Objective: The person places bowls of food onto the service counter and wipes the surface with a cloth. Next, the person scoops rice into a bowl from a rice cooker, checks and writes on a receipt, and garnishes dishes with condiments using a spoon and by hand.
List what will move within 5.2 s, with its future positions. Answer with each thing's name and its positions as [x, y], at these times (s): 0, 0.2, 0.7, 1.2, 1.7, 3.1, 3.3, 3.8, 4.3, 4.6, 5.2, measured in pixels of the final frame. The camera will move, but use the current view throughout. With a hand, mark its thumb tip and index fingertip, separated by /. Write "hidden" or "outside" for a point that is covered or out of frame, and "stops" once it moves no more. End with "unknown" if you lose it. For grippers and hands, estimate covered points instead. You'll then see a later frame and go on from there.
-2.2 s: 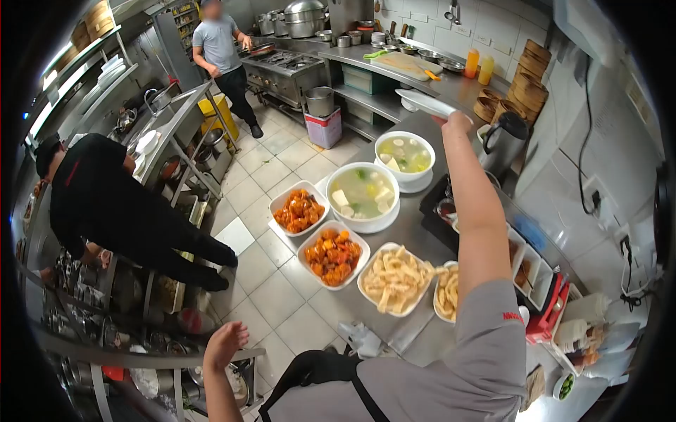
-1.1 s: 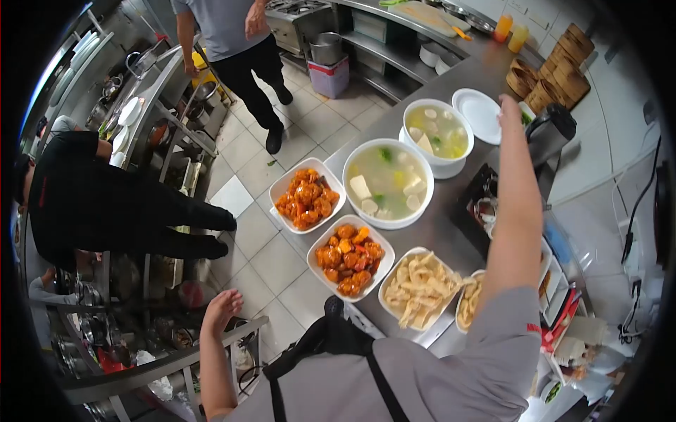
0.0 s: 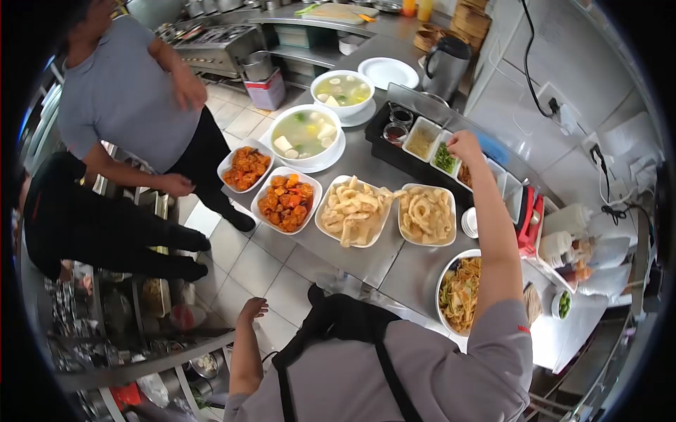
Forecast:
left hand: [265, 299]/[266, 301] [272, 308]/[273, 309] [246, 345]/[250, 346] [254, 316]/[258, 316] [248, 306]/[251, 307] [250, 288]/[252, 289] [254, 291]/[258, 292] [264, 290]/[266, 295] [304, 283]/[300, 282] [290, 285]/[289, 289] [270, 287]/[272, 287]
right hand: [451, 148]/[449, 148] [408, 104]/[407, 102] [297, 125]/[295, 125] [447, 145]/[448, 146] [449, 125]/[448, 127] [465, 167]/[463, 164] [470, 166]/[467, 161] [383, 103]/[380, 99] [315, 136]/[307, 125] [469, 141]/[470, 143] [482, 145]/[482, 142]

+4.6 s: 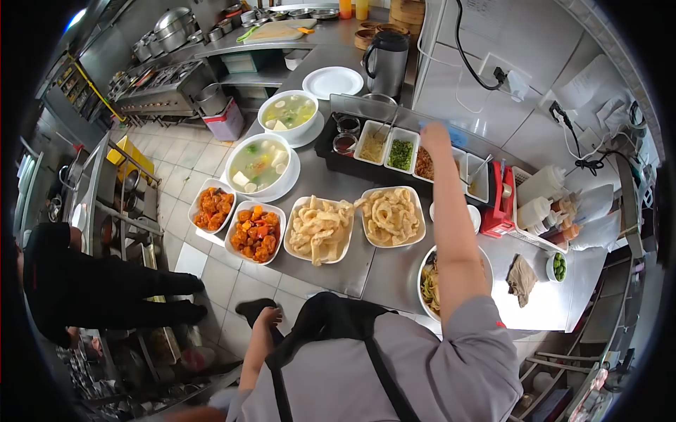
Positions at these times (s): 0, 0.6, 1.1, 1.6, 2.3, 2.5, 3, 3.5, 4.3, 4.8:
yellowish soup bowl with saucer: [288, 114] [288, 114] [288, 114] [288, 114] [288, 114] [288, 114] [292, 116] [292, 115] [274, 92] [302, 96]
left hand: [282, 309]/[282, 313] [263, 315]/[266, 315] [246, 337]/[249, 337] [205, 347]/[209, 346] [233, 142]/[237, 148] [247, 128]/[252, 134] [262, 106]/[270, 118] [264, 98]/[276, 110] [243, 78]/[258, 93] [263, 69]/[284, 86]
right hand: [420, 132]/[422, 134] [433, 133]/[433, 131] [290, 94]/[291, 96] [280, 103]/[275, 96] [299, 150]/[301, 159] [301, 136]/[306, 144] [327, 109]/[323, 123] [322, 104]/[320, 117] [305, 74]/[302, 88] [349, 77]/[342, 90]

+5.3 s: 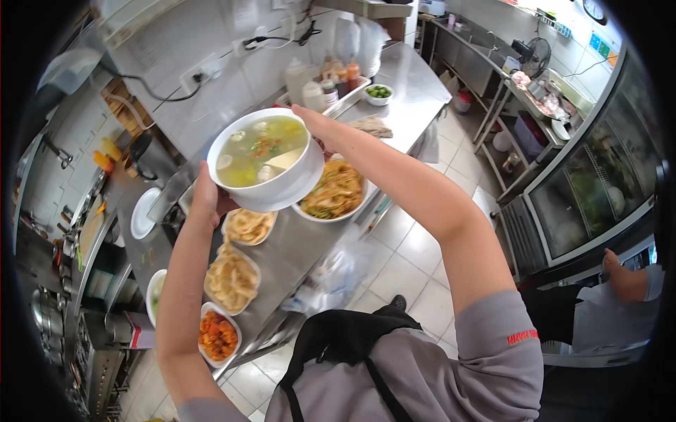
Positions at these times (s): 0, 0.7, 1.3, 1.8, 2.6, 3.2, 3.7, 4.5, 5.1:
yellowish soup bowl with saucer: [262, 154] [429, 110] [427, 97] [420, 91] [420, 87] [415, 94] [415, 94] [424, 85] [420, 89]
beige wiping cloth: [372, 128] [372, 128] [372, 128] [372, 128] [372, 128] [372, 128] [406, 115] [452, 106] [374, 138]
left hand: [205, 158]/[233, 162] [396, 101]/[406, 112] [402, 98]/[407, 107] [405, 96]/[411, 104] [438, 100]/[407, 85] [432, 94]/[404, 86] [406, 106]/[405, 112] [452, 98]/[453, 99] [402, 132]/[386, 123]
right hand: [293, 106]/[290, 127] [448, 93]/[442, 105] [438, 81]/[434, 94] [422, 73]/[417, 88] [432, 94]/[429, 94] [434, 93]/[431, 94] [436, 95]/[430, 94] [451, 96]/[448, 97] [427, 110]/[420, 112]

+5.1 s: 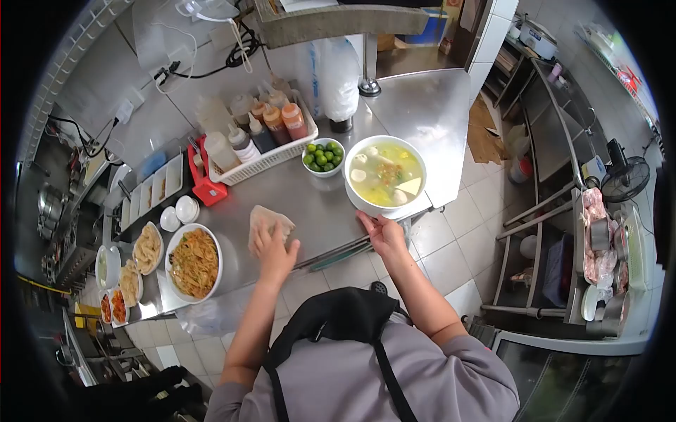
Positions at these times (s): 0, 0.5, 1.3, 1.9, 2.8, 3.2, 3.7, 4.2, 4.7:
yellowish soup bowl with saucer: [386, 175] [394, 155] [419, 99] [420, 80] [328, 91] stops
pale tofu soup bowl with saucer: [106, 267] [106, 267] [106, 267] [106, 267] [106, 267] [106, 267] [111, 267] [112, 265] [91, 261]
left hand: [294, 244]/[277, 222] [258, 242]/[245, 222] [234, 234]/[222, 223] [220, 280]/[206, 274] [106, 345]/[103, 341] [79, 300]/[81, 298] [94, 265]/[104, 271] [96, 261]/[108, 265] [80, 256]/[88, 254]
right hand: [380, 213]/[372, 208] [383, 192]/[380, 182] [415, 129]/[410, 123] [416, 104]/[413, 100] [344, 120]/[343, 116] [90, 224]/[93, 225] [109, 250]/[123, 252] [103, 246]/[118, 254] [83, 240]/[93, 248]

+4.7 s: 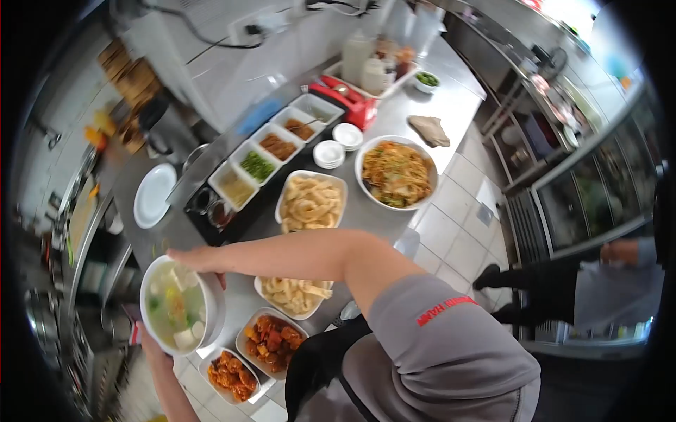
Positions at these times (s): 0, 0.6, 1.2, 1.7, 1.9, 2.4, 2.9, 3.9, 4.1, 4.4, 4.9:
pale tofu soup bowl with saucer: [177, 306] [288, 196] [461, 113] [473, 95] [472, 91] [464, 84] [457, 74] stops
beige wiping cloth: [429, 130] [429, 130] [429, 130] [429, 130] [429, 130] [429, 130] [429, 130] [429, 130] [429, 130] [429, 130] [478, 117]
left hand: [140, 319]/[153, 310] [213, 199]/[238, 201] [430, 89]/[436, 103] [452, 72]/[453, 85] [450, 73]/[451, 87] [445, 77]/[443, 87] [444, 70]/[447, 77] [459, 86]/[449, 87] [458, 88]/[449, 87] [457, 93]/[450, 90] [480, 100]/[475, 102]
right hand: [169, 249]/[183, 270] [339, 124]/[316, 166] [489, 85]/[473, 101] [492, 78]/[482, 89] [487, 74]/[478, 86] [474, 61]/[466, 72] [461, 51]/[453, 64] [478, 80]/[477, 58] [475, 81]/[475, 60] [482, 75]/[488, 58] [484, 103]/[477, 99]

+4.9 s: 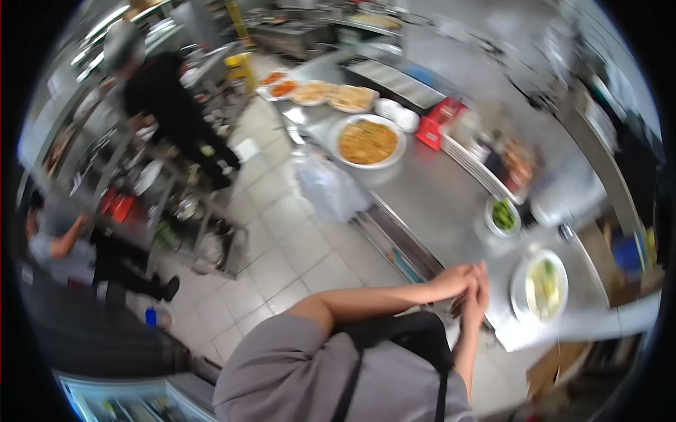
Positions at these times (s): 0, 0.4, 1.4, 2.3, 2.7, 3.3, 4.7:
pale tofu soup bowl with saucer: [542, 287] [542, 287] [547, 291] [548, 290] [546, 289] [546, 289] [590, 275]
beige wiping cloth: [461, 302] [527, 358] [552, 318] [481, 284] [506, 275] [485, 259] [494, 255]
left hand: [476, 272]/[476, 272] [488, 293]/[488, 288] [528, 314]/[530, 280] [501, 273]/[499, 260] [520, 278]/[522, 267] [491, 284]/[497, 273] [514, 296]/[521, 271]
right hand: [471, 281]/[478, 268] [542, 353]/[544, 343] [566, 306]/[566, 301] [500, 313]/[507, 301] [515, 318]/[519, 311] [522, 315]/[524, 315] [579, 295]/[579, 288]

